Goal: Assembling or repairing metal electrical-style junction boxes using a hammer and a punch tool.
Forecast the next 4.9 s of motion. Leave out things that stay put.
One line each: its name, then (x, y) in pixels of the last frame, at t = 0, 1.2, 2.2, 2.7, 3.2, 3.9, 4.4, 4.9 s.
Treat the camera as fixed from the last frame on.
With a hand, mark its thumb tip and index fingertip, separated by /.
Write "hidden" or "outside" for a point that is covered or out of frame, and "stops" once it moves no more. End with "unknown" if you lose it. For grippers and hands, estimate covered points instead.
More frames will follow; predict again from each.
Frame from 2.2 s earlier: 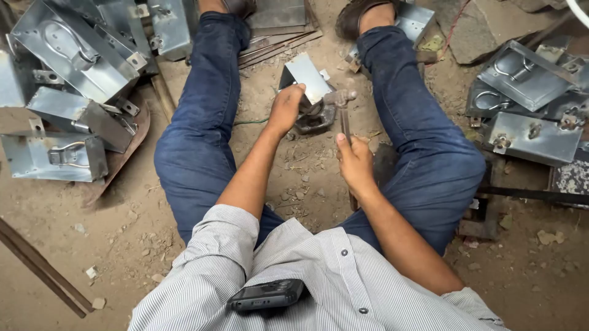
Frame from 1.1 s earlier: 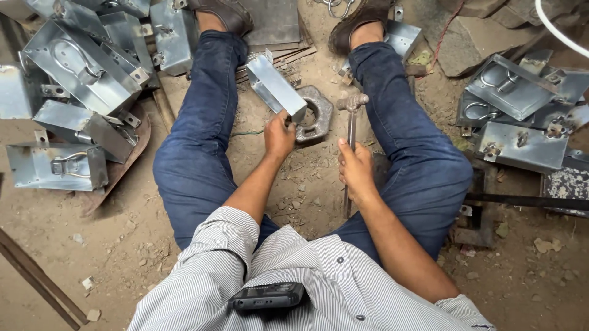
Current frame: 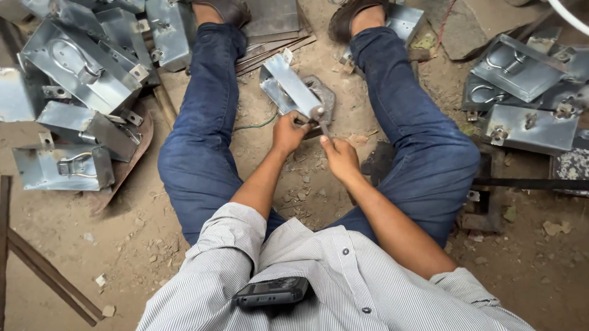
left hand: (310, 126)/(305, 123) (313, 122)/(314, 121) (317, 111)/(313, 112) (315, 113)/(317, 107) (307, 110)/(311, 104) stops

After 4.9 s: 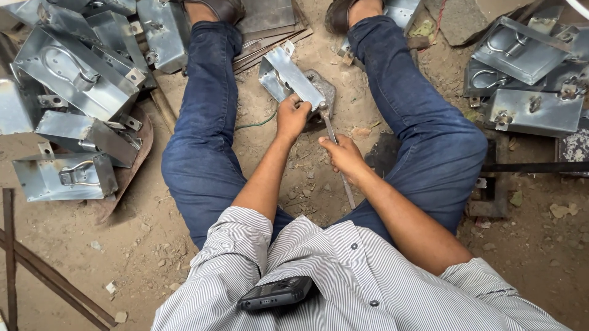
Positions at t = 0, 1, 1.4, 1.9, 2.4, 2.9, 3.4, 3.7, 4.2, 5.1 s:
left hand: (308, 103)/(311, 97) (308, 99)/(311, 97) (308, 95)/(311, 99) (301, 100)/(306, 105) (297, 92)/(305, 103) (300, 93)/(307, 104) (302, 92)/(309, 102) stops
right hand: (321, 139)/(323, 143) (324, 135)/(328, 132) (324, 137)/(327, 137) (327, 132)/(332, 149) (333, 127)/(332, 144) (333, 128)/(330, 142) (329, 131)/(328, 144) (331, 131)/(329, 143) (330, 132)/(328, 144) (326, 136)/(328, 144)

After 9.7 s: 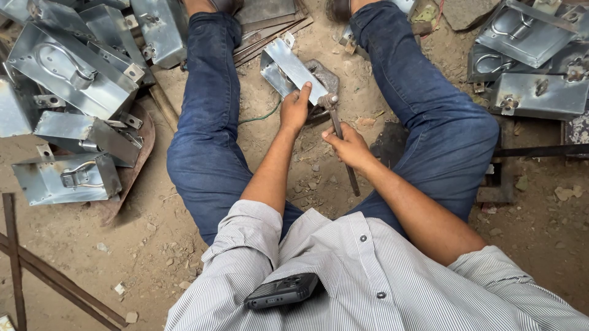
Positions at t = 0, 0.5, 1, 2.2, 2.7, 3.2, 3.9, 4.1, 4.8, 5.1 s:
right hand: (323, 134)/(329, 135) (323, 134)/(329, 135) (323, 137)/(329, 135) (331, 125)/(334, 136) (330, 127)/(333, 136) (328, 128)/(332, 136) (327, 131)/(331, 135) (325, 133)/(330, 134) stops

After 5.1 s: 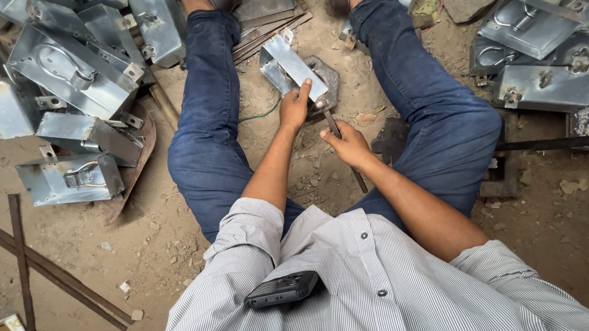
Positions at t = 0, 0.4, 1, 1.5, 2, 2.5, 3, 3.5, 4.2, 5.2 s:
ball-peen hammer with metal handle: (337, 134) (336, 135) (340, 131) (343, 128) (346, 127) (345, 128) (350, 127) (346, 126) stops
right hand: (322, 133)/(328, 134) (321, 135)/(328, 135) (331, 121)/(334, 138) (333, 117)/(335, 134) (338, 117)/(337, 131) (337, 117)/(338, 132) (341, 115)/(341, 128) (336, 116)/(336, 128) (333, 117)/(334, 128) (332, 119)/(333, 129)

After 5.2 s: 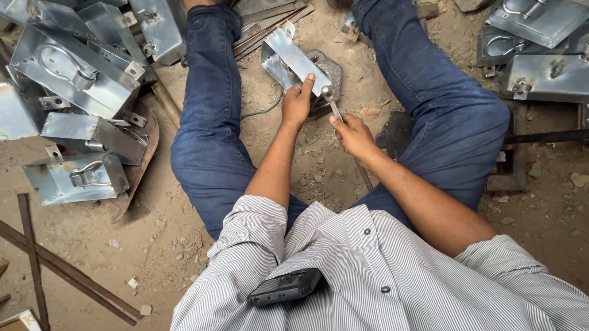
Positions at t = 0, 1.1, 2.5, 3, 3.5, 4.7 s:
right hand: (331, 118)/(333, 128) (329, 122)/(331, 129) (331, 121)/(332, 124) (330, 121)/(332, 127) (329, 124)/(329, 123) (325, 131)/(332, 125)

